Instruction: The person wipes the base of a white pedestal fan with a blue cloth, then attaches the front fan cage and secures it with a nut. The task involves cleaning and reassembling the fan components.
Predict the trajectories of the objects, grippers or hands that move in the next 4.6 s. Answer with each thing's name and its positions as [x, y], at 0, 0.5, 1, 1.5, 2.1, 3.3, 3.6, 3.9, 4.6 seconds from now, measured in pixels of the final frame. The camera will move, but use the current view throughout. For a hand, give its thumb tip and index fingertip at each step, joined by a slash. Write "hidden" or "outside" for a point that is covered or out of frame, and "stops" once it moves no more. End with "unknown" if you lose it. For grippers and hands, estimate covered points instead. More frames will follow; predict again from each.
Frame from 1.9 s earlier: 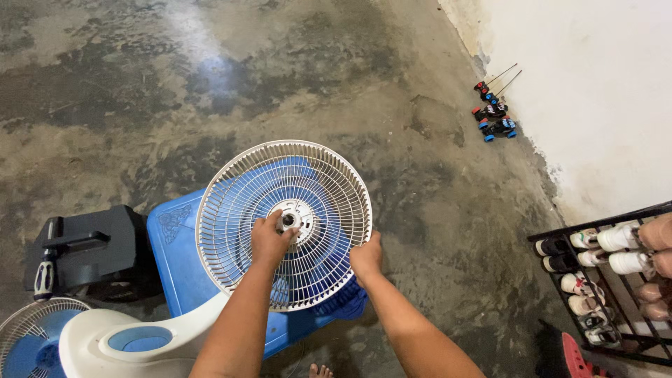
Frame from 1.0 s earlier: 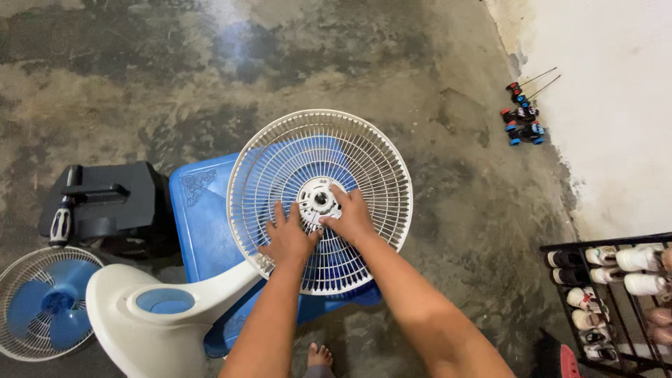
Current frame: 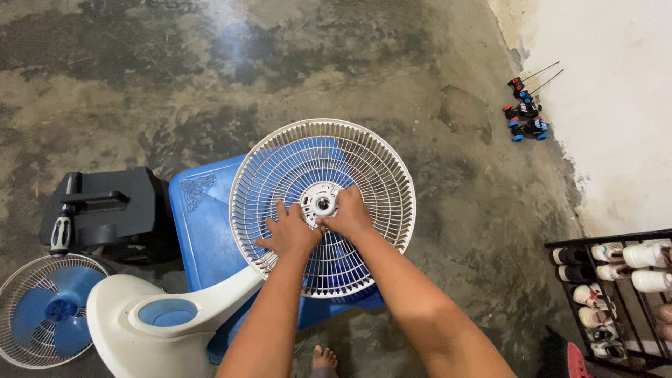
white pedestal fan body: [203, 305] [203, 305] [203, 305] [203, 305] [203, 305] [193, 306] [206, 309] [186, 312] [156, 331]
white plastic fan nut: [323, 204] [324, 204] [325, 203] [324, 203] [323, 204] [320, 202] [318, 200] [314, 199] [316, 217]
left hand: [327, 226]/[299, 209] [327, 228]/[297, 208] [325, 230]/[299, 207] [326, 225]/[298, 207] [326, 232]/[298, 208] [218, 239]/[213, 227] [197, 263]/[173, 244] [142, 272]/[118, 292] [132, 306]/[134, 294]
right hand: [319, 223]/[336, 203] [324, 223]/[333, 191] [321, 219]/[333, 195] [320, 223]/[334, 195] [341, 219]/[335, 202] [399, 209]/[399, 192] [399, 212]/[399, 194] [389, 219]/[393, 197] [386, 255]/[395, 222]

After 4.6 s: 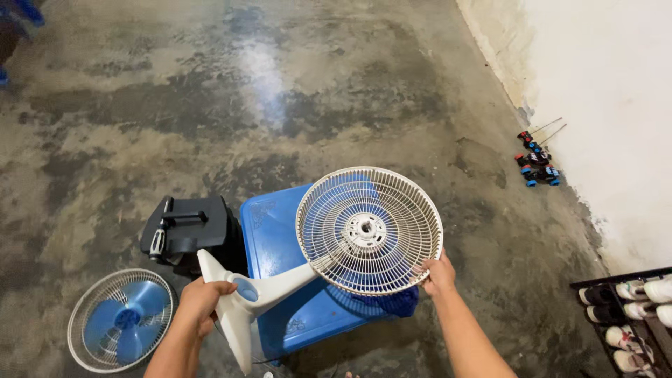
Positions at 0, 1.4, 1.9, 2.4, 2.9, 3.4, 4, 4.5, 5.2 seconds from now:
white round fan cage: [369, 230] [388, 159] [371, 178] [326, 194] [314, 199] [316, 202] [305, 206] [315, 216] [304, 219]
white pedestal fan body: [265, 292] [305, 257] [293, 275] [290, 300] [283, 302] [278, 301] [276, 301] [275, 317] [267, 315]
white plastic fan nut: [365, 227] [385, 162] [369, 177] [333, 183] [323, 191] [329, 200] [316, 196] [330, 204] [317, 210]
left hand: [233, 286]/[231, 280] [270, 275]/[256, 272] [307, 237]/[300, 225] [343, 189]/[326, 173] [332, 202]/[317, 181] [329, 211]/[322, 182] [326, 208]/[310, 188] [340, 217]/[324, 194] [328, 222]/[314, 196]
right hand: [423, 264]/[428, 237] [459, 206]/[463, 182] [430, 232]/[453, 193] [388, 250]/[403, 209] [377, 256]/[390, 211] [378, 264]/[394, 220] [369, 270]/[381, 226] [350, 211]/[371, 142] [368, 225]/[370, 182]

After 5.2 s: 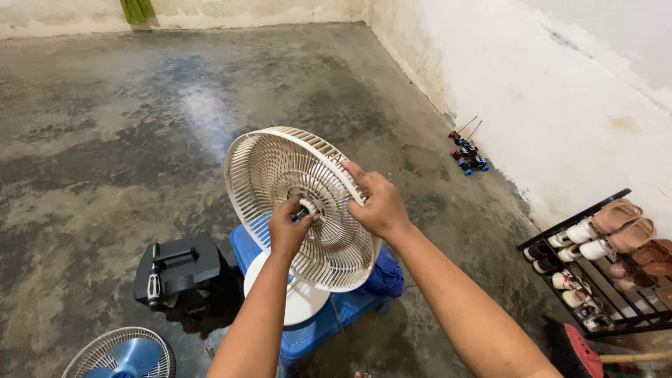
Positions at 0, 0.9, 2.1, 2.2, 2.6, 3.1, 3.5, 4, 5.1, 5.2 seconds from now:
right hand: [353, 201]/[348, 169] [363, 199]/[356, 160] [368, 202]/[362, 162] [368, 201]/[362, 162] [366, 202]/[360, 160] [366, 202]/[361, 161] [369, 203]/[364, 167] [365, 209]/[359, 170] [369, 211]/[363, 171] [371, 208]/[366, 171]

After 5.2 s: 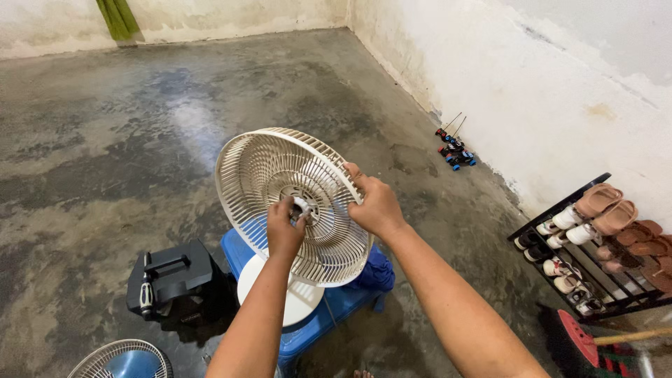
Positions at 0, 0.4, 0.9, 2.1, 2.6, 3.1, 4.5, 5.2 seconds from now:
left hand: [305, 216]/[291, 198] [311, 211]/[294, 198] [314, 215]/[303, 200] [302, 194]/[303, 208] [294, 195]/[305, 212] [314, 211]/[294, 195] [321, 215]/[304, 194] [312, 205]/[290, 200]
right hand: [353, 200]/[345, 165] [361, 200]/[355, 166] [361, 201]/[356, 164] [362, 208]/[358, 169] [362, 208]/[357, 168] [361, 207]/[356, 167] [367, 207]/[366, 183] [365, 209]/[364, 170]

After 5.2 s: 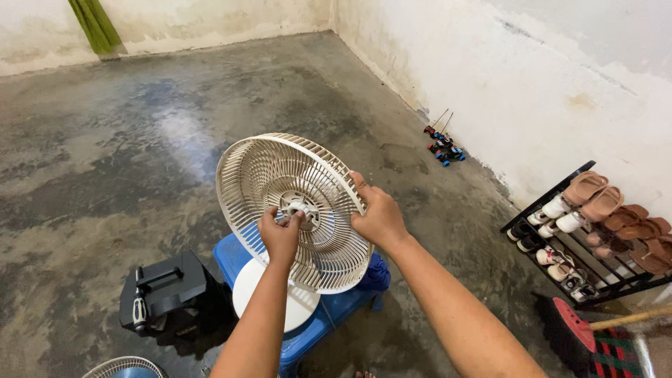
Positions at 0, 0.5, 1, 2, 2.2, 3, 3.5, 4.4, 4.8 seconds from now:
left hand: [303, 211]/[281, 206] [308, 218]/[293, 201] [304, 210]/[290, 208] stops

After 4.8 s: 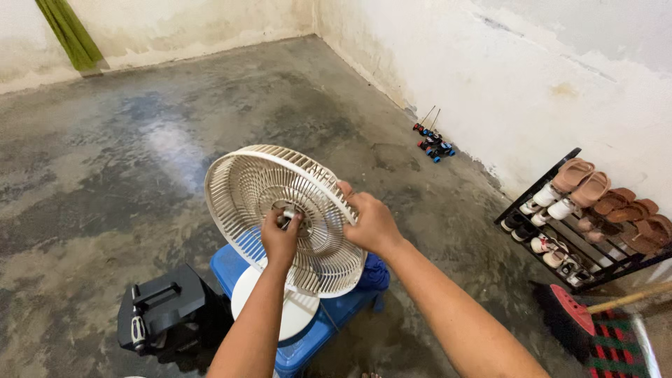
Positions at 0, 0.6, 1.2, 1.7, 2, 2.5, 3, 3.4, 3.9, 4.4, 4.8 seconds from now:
white round fan cage: [288, 219] [287, 218] [294, 224] [300, 228] [299, 224] [304, 224] [301, 227] stops
white pedestal fan body: [289, 296] [286, 294] [289, 287] stops
left hand: [299, 215]/[285, 213] [300, 217]/[285, 210] [303, 220]/[289, 214] [305, 225]/[288, 219] [304, 226]/[286, 213] [302, 218]/[293, 210] [300, 218]/[288, 217] [297, 215]/[288, 219] [288, 210]/[295, 225] [287, 214]/[294, 230] [291, 218]/[290, 220]
right hand: [347, 219]/[339, 181] [337, 240]/[344, 194] [342, 181]/[345, 172] [330, 179]/[328, 172] [330, 177]/[327, 173] [337, 180]/[331, 179] [331, 180]/[328, 178] stops

